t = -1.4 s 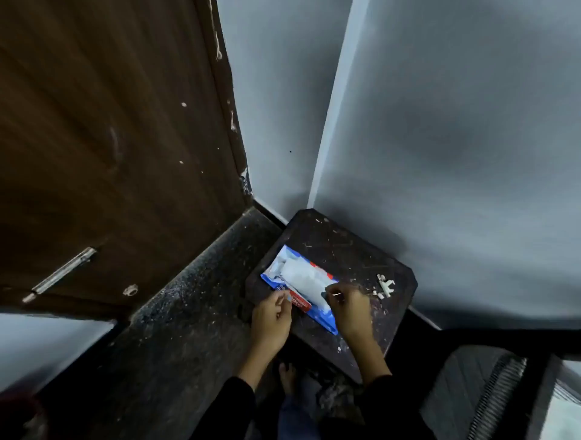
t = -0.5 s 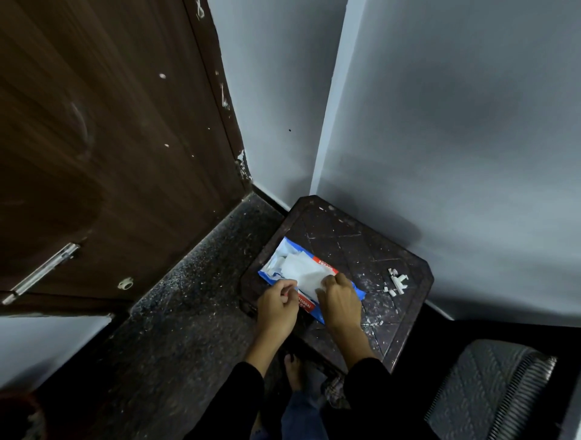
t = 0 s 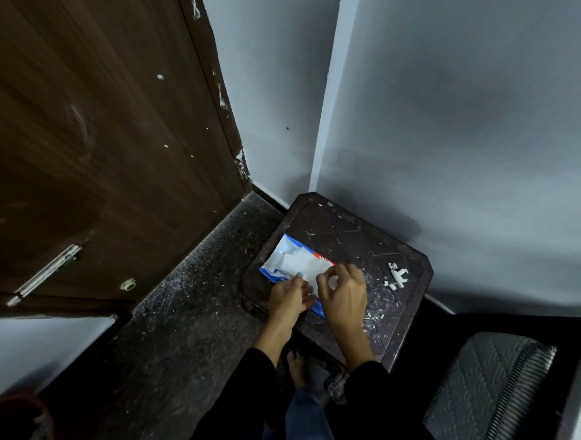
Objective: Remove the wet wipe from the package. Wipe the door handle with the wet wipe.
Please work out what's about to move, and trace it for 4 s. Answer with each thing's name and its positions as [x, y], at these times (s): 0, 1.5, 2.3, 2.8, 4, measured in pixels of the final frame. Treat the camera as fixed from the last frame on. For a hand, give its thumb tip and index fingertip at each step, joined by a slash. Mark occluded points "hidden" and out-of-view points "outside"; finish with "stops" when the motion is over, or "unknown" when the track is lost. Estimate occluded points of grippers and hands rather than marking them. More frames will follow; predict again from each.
white wet wipe: [305, 267] [181, 188] outside outside outside
left hand: [300, 279]/[309, 284] [155, 210]/[121, 140] outside outside outside
right hand: [324, 280]/[328, 282] [177, 179]/[165, 175] unknown

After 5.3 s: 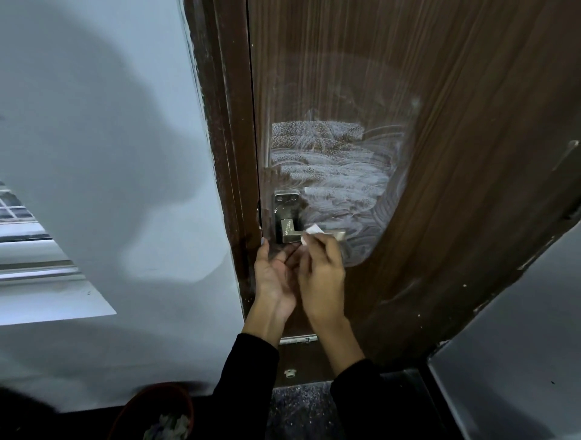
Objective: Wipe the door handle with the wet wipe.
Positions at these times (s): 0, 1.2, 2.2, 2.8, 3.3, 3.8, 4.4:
white wet wipe: [312, 232] [298, 241] [287, 227] [284, 232] [282, 237] [282, 239] [286, 248]
left hand: [267, 237]/[304, 243] [248, 248]/[278, 248] [240, 247]/[270, 246] [243, 252]/[272, 253] [240, 276]/[268, 277] [232, 271]/[260, 271] [218, 249]/[250, 250]
right hand: [307, 252]/[306, 234] [298, 245]/[302, 231] [290, 256]/[283, 232] [276, 233]/[276, 221] [278, 238]/[274, 229] [281, 237]/[276, 234] [286, 253]/[287, 244]

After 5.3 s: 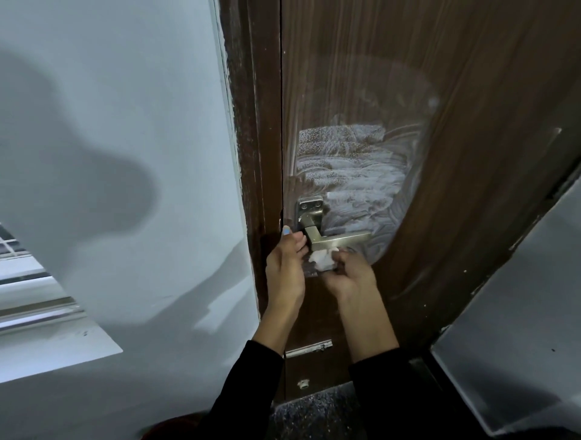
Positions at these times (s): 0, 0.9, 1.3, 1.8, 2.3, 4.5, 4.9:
white wet wipe: [323, 259] [304, 226] [309, 219] [297, 209] [320, 203] [300, 202] [301, 219]
left hand: [286, 231]/[303, 231] [279, 238]/[309, 246] [279, 234]/[304, 239] [279, 229]/[306, 237] [280, 234]/[304, 239] [227, 237]/[256, 235] [225, 237]/[256, 235]
right hand: [330, 255]/[330, 243] [310, 234]/[300, 223] [322, 223]/[311, 209] [314, 227]/[297, 201] [330, 218]/[321, 196] [282, 243]/[295, 210] [275, 264]/[291, 228]

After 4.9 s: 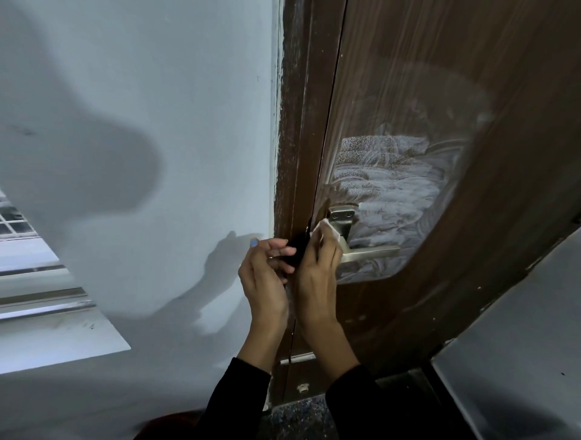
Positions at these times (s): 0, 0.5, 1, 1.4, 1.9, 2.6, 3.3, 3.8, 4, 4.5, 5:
white wet wipe: [327, 228] [324, 262] [323, 264] [328, 261] [347, 246] [368, 273] [355, 216] [352, 231] [355, 214] [325, 214] [318, 232]
left hand: [253, 243]/[286, 243] [255, 243]/[287, 245] [263, 239]/[295, 242] [273, 238]/[301, 244] [309, 245]/[330, 245] [326, 253]/[340, 243] [339, 255]/[343, 242] [315, 244]/[336, 241] [310, 240]/[334, 240] [294, 224]/[321, 229] [252, 224]/[284, 217]
right hand: [296, 272]/[317, 236] [327, 274]/[329, 261] [334, 262]/[337, 259] [323, 260]/[341, 255] [345, 261]/[348, 248] [369, 274]/[373, 268] [360, 220]/[360, 207] [354, 230]/[353, 219] [361, 216]/[355, 200] [332, 218]/[326, 208] [295, 279]/[313, 237]

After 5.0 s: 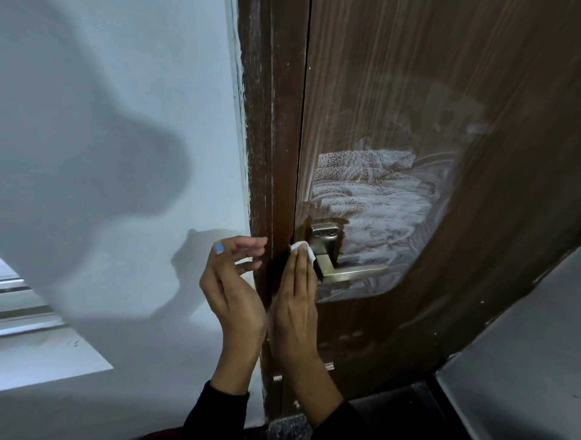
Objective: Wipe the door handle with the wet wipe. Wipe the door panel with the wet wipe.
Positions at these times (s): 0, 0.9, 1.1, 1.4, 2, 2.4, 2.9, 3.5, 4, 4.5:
white wet wipe: [302, 249] [316, 289] [314, 293] [340, 262] [326, 276] [378, 298] [362, 270] [351, 277] [369, 277] [370, 244]
left hand: [220, 249]/[255, 240] [222, 252]/[259, 245] [230, 254]/[267, 249] [227, 256]/[266, 251] [266, 250]/[296, 256] [316, 270]/[323, 259] [311, 271]/[325, 261] [308, 265]/[320, 255] [329, 280]/[335, 267] [300, 239]/[287, 216]
right hand: [278, 300]/[296, 255] [318, 291]/[320, 282] [321, 288]/[324, 281] [343, 279]/[365, 275] [331, 278]/[353, 263] [388, 297]/[392, 291] [367, 273]/[369, 256] [344, 286]/[347, 270] [372, 287]/[373, 268] [377, 248]/[380, 232]

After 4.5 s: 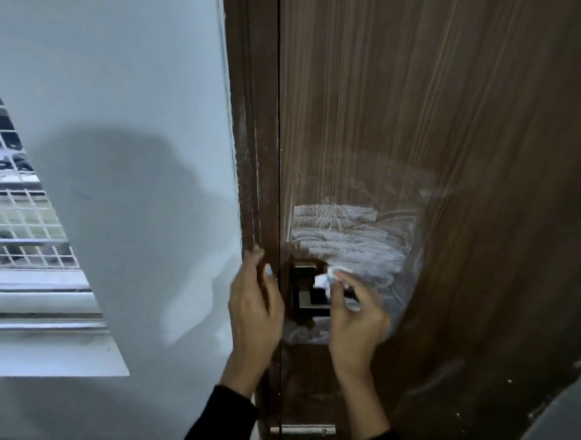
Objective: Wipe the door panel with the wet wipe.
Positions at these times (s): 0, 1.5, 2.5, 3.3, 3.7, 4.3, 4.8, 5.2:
white wet wipe: [329, 279] [304, 241] [331, 239] [335, 241] [343, 232] [344, 231] [376, 218] [342, 211]
left hand: [266, 267]/[264, 251] [254, 194]/[240, 161] stops
right hand: [336, 285]/[337, 270] [301, 253]/[298, 239] [318, 262]/[327, 235] [327, 262]/[337, 233] [334, 253]/[343, 226] [335, 253]/[341, 226] [365, 238]/[376, 212] [334, 230]/[339, 205]

